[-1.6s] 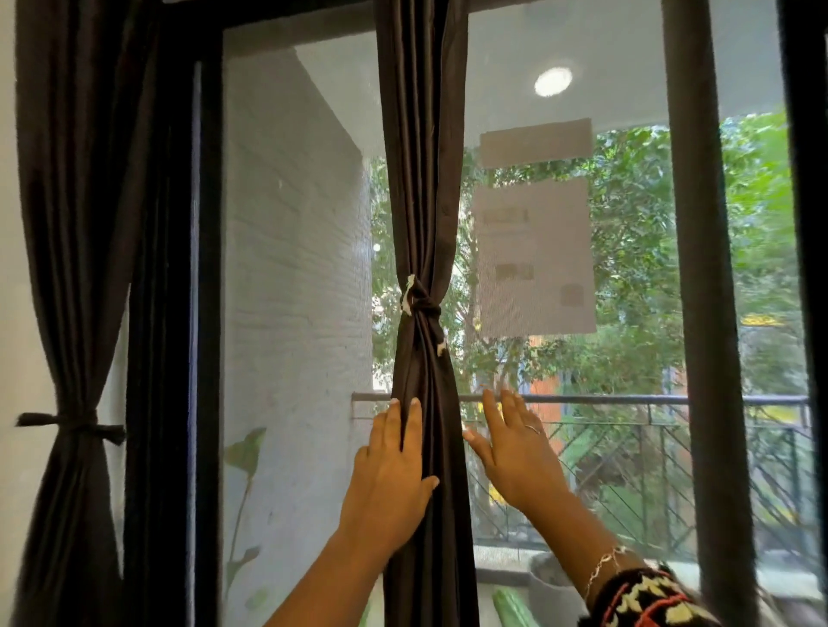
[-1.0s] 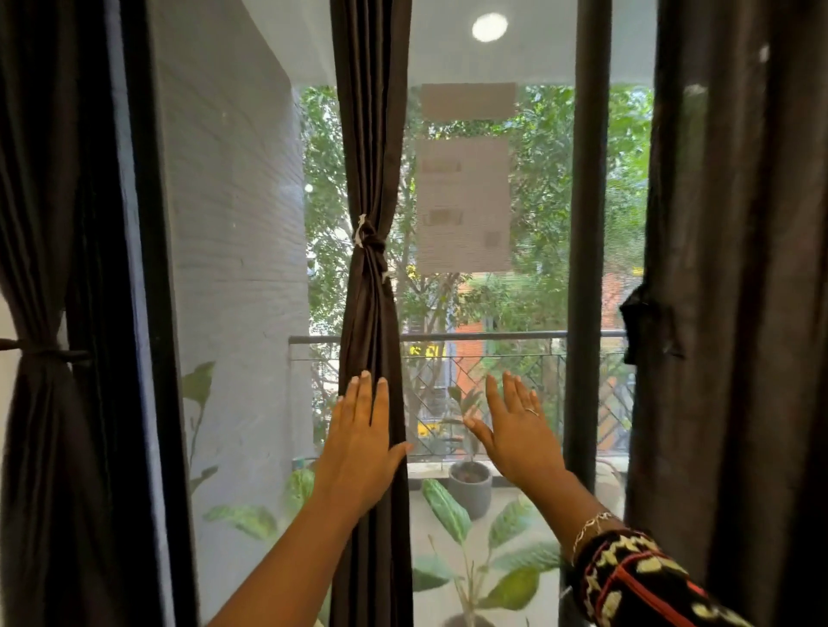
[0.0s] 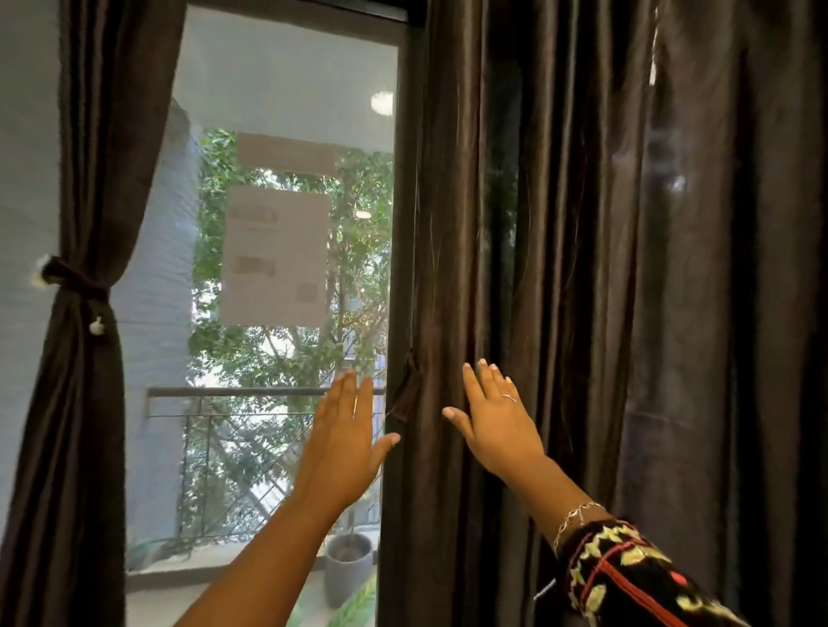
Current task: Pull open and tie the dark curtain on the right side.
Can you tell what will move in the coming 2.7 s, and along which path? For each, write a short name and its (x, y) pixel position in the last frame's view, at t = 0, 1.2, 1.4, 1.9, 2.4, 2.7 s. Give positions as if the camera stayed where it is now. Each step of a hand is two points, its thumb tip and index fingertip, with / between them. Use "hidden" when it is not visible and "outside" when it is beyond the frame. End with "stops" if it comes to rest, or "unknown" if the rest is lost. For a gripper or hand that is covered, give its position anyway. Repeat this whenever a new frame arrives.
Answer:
dark brown curtain: (505, 304) (484, 212) (496, 209) (523, 201) (520, 209) (519, 209)
dark brown curtain: (724, 310) (724, 310) (724, 310) (724, 310) (724, 310) (663, 232)
left hand: (401, 416)/(367, 358) (527, 189)/(503, 163) (510, 200)/(499, 176) (501, 204)/(537, 149) (498, 202)/(524, 171) (501, 201)/(501, 195)
right hand: (446, 398)/(468, 353) (516, 174)/(530, 144) (508, 169)/(505, 144) (577, 173)/(584, 158) (555, 166)/(541, 165) (559, 167)/(561, 148)

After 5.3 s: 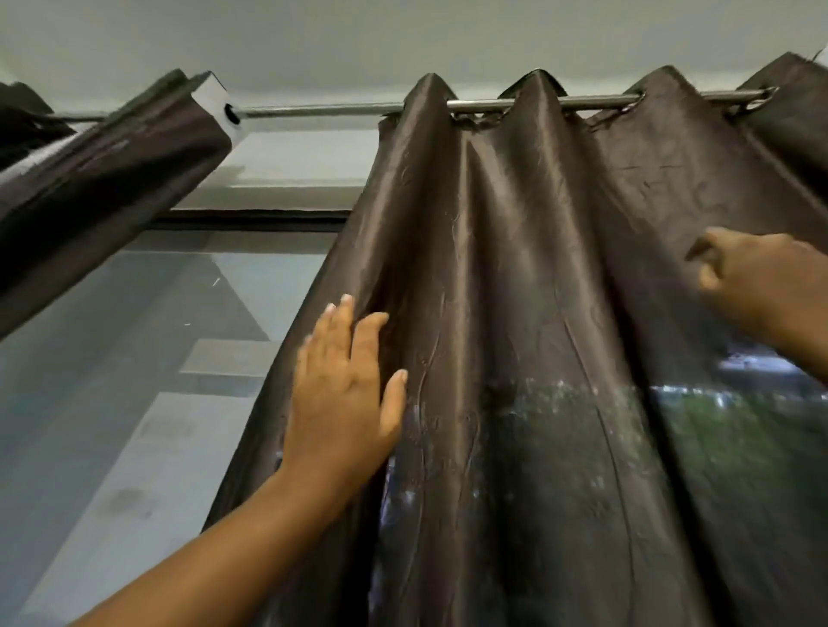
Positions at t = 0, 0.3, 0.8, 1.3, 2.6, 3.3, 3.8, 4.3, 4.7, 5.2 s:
dark brown curtain: (517, 375) (503, 400) (483, 404) (373, 395) (301, 374) (375, 384) (379, 385) (391, 403) (379, 391) (406, 377)
left hand: (401, 370)/(385, 316) (420, 373)/(419, 349) (347, 374)/(345, 336) (185, 329)/(208, 285) (220, 278)/(201, 272) (216, 339)/(228, 334) (217, 357)/(220, 366) (223, 362)/(219, 371) (232, 364)/(230, 374) (243, 372)/(241, 377)
right hand: (706, 262)/(702, 259) (504, 248)/(512, 254) (425, 274)/(456, 307) (399, 293)/(438, 327) (411, 262)/(454, 238) (327, 272)/(342, 269) (446, 251)/(472, 260) (525, 315)/(544, 327) (382, 297)/(394, 299) (508, 278)/(532, 294)

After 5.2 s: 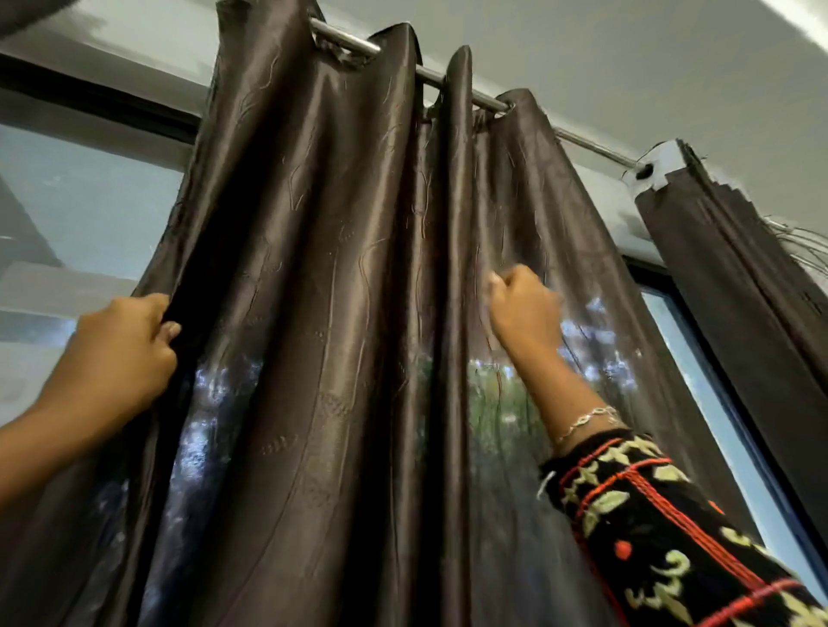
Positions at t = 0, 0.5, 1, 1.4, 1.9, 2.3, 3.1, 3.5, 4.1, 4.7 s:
dark brown curtain: (375, 349) (380, 347) (360, 344) (276, 333) (18, 307) (88, 331) outside outside outside outside
left hand: (161, 324)/(153, 330) (160, 334)/(150, 332) (154, 329)/(152, 334) (105, 314)/(110, 321) outside outside outside unknown
right hand: (494, 269)/(502, 286) (598, 324)/(634, 322) (585, 350)/(596, 344) (355, 283)/(359, 292) outside/(7, 201) (159, 275)/(210, 265) outside outside unknown

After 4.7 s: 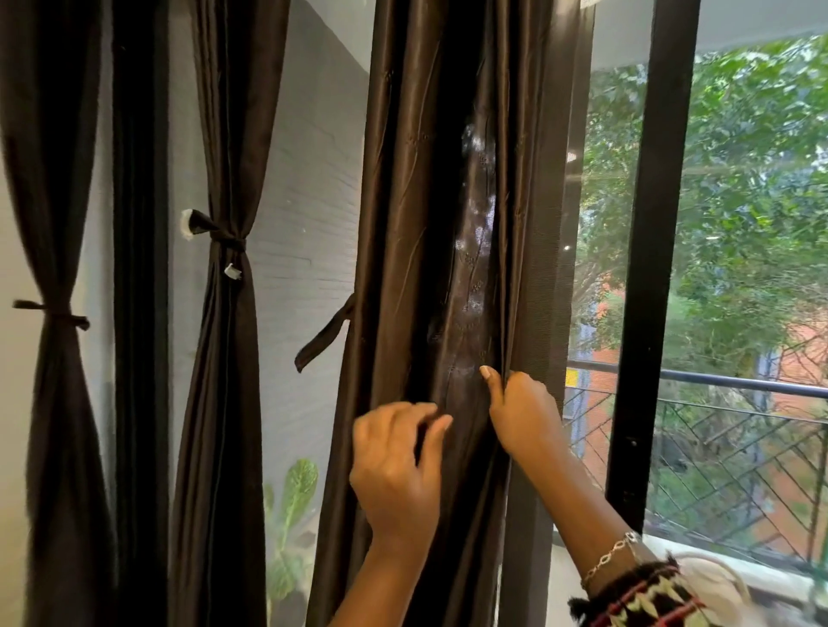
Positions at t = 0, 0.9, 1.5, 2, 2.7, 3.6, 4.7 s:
dark brown curtain: (433, 297) (441, 301) (442, 312) (450, 285) (454, 281) (451, 280) (437, 279)
left hand: (437, 411)/(420, 402) (469, 467)/(459, 446) (393, 441)/(352, 412) (437, 555)/(422, 490) (456, 373)/(437, 334) (434, 321)/(439, 323) (366, 298)/(419, 306)
right hand: (482, 363)/(498, 404) (440, 376)/(473, 424) (468, 378)/(471, 396) (416, 378)/(438, 422) (448, 402)/(444, 404) (407, 409)/(421, 404) (448, 333)/(460, 315)

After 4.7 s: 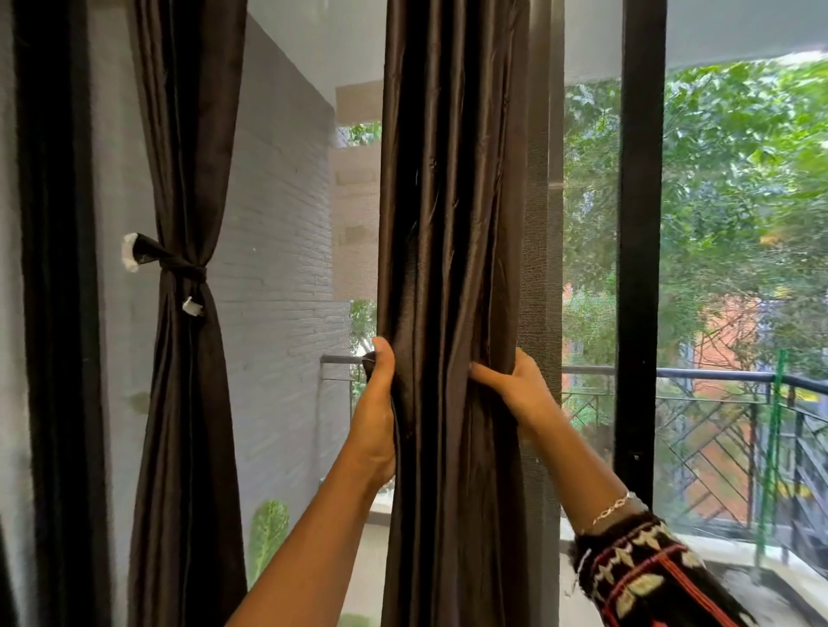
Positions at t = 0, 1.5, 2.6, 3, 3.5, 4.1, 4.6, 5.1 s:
dark fabric curtain tieback: (370, 365) (370, 365) (429, 347) (423, 349) (409, 364) (404, 336) (389, 341) (398, 354)
left hand: (382, 341)/(446, 347) (473, 381)/(471, 367) (452, 376)/(453, 360) (448, 399)/(430, 335) (426, 326)/(436, 316) (423, 328)/(426, 326) (413, 325)/(409, 317) (415, 326)/(441, 323)
right hand: (461, 367)/(468, 345) (467, 396)/(452, 418) (448, 388)/(467, 314) (450, 365)/(459, 308) (453, 368)/(436, 328) (471, 305)/(454, 293) (454, 355)/(445, 311) (443, 347)/(454, 353)

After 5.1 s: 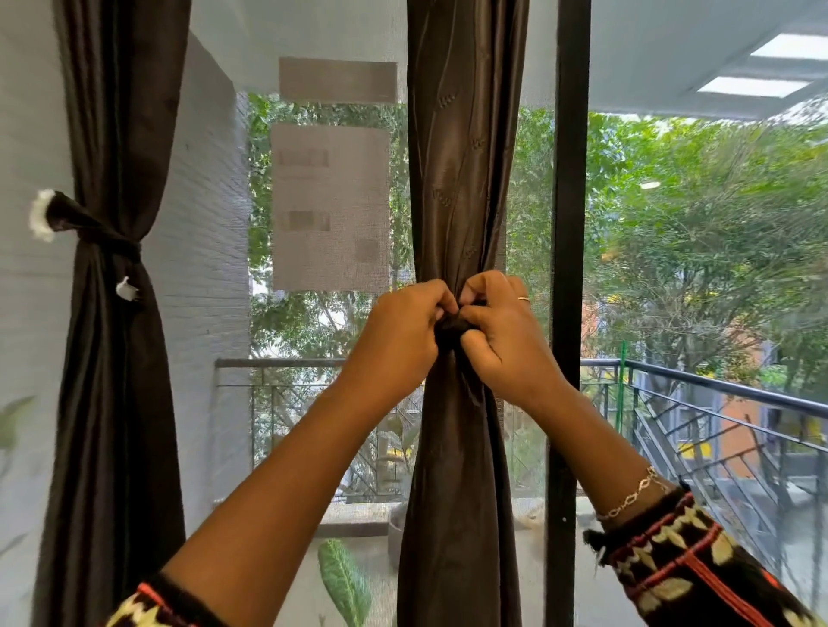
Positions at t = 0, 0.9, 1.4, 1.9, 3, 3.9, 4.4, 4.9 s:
dark brown curtain: (457, 291) (457, 291) (457, 291) (457, 291) (452, 92) (503, 138) (584, 116) (586, 153)
dark fabric curtain tieback: (452, 327) (452, 342) (458, 342) (466, 344) hidden hidden hidden (587, 319)
left hand: (427, 307)/(452, 304) (404, 319)/(439, 311) (403, 337)/(427, 320) (443, 337)/(444, 322) (499, 37)/outside (546, 47)/(534, 10) (626, 75)/(627, 18) (608, 136)/(609, 37)
right hand: (462, 326)/(459, 334) (466, 357)/(470, 357) (491, 372)/(495, 376) (474, 374)/(476, 379) outside outside outside (633, 35)/outside

